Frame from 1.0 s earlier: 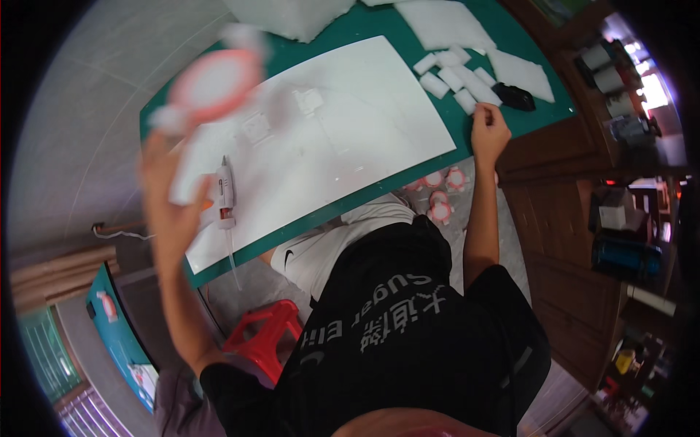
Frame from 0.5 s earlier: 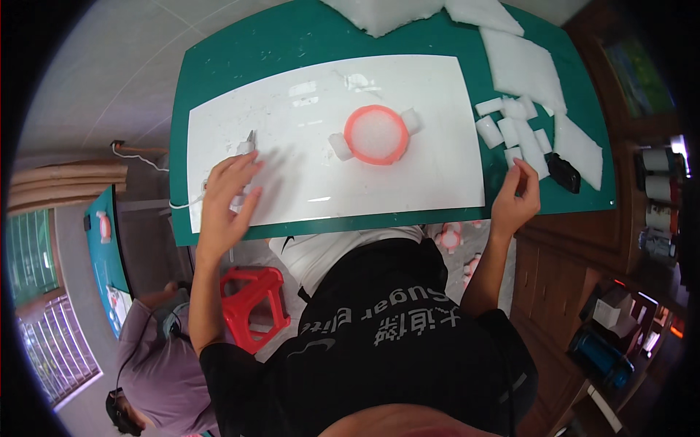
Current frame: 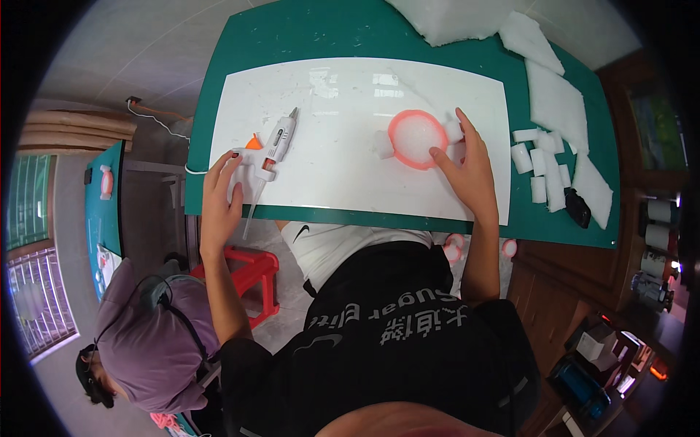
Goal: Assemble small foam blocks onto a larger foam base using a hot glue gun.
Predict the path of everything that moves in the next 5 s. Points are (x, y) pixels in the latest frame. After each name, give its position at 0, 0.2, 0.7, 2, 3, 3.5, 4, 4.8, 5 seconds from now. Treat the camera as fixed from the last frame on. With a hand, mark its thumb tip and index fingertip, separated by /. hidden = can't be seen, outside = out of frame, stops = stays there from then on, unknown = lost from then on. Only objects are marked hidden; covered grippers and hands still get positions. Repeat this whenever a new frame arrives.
pink-rimmed foam disc with white tabs: (418, 139) (418, 139) (418, 139) (418, 139) (418, 139) (418, 139) (415, 145) (392, 106) (384, 85)
white hot glue gun: (273, 150) (273, 150) (273, 150) (273, 150) (273, 150) (273, 150) (282, 146) (272, 75) (274, 71)
left hand: (235, 185)/(238, 159) (213, 220)/(208, 210) (331, 269)/(329, 260) (299, 204)/(308, 200) (229, 237)/(229, 244) (229, 183)/(238, 157) (254, 163)/(271, 140) (267, 91)/(265, 81) (275, 86)/(277, 77)
right hand: (432, 152)/(458, 112) (458, 167)/(483, 132) (488, 238)/(488, 244) (426, 223)/(422, 224) (484, 260)/(479, 248) (460, 156)/(481, 126) (435, 141)/(450, 122) (410, 119)/(418, 79) (400, 108)/(425, 67)

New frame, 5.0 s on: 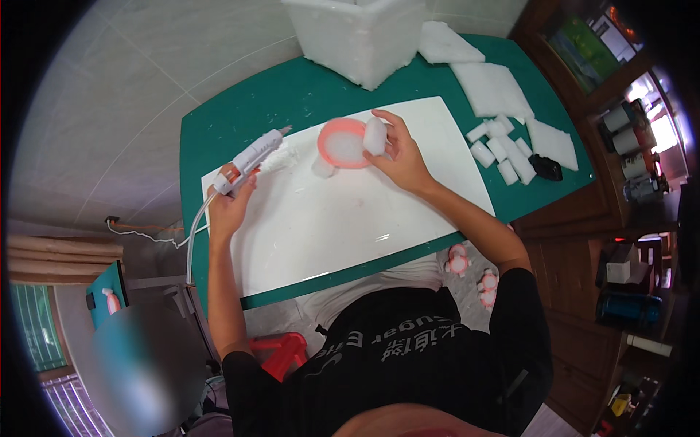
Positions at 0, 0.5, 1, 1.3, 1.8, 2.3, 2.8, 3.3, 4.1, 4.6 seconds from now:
pink-rimmed foam disc with white tabs: (346, 144) (345, 157) (344, 160) (345, 160) (344, 160) (351, 151) (347, 154) (330, 195) (346, 176) (344, 188)
white hot glue gun: (247, 163) (279, 181) (284, 185) (284, 186) (260, 176) stops
small white foam blocks: (497, 150) (497, 150) (497, 150) (497, 150) (497, 150) (497, 150) (497, 150) (497, 150) (494, 146) (452, 178)
left hand: (253, 177)/(251, 168) (281, 197)/(280, 186) (284, 202)/(278, 193) (284, 203)/(276, 195) (263, 193)/(252, 177) (260, 199)/(250, 175) (245, 206)/(241, 182) (307, 210)/(307, 183) (327, 190)/(321, 168) (335, 204)/(332, 179)
right hand: (366, 158)/(372, 113) (363, 174)/(366, 127) (363, 177)/(363, 134) (363, 177)/(363, 135) (363, 176)/(363, 136) (366, 171)/(373, 130) (363, 174)/(372, 130) (358, 215)/(354, 159) (499, 161)/(496, 137) (452, 186)/(457, 158)

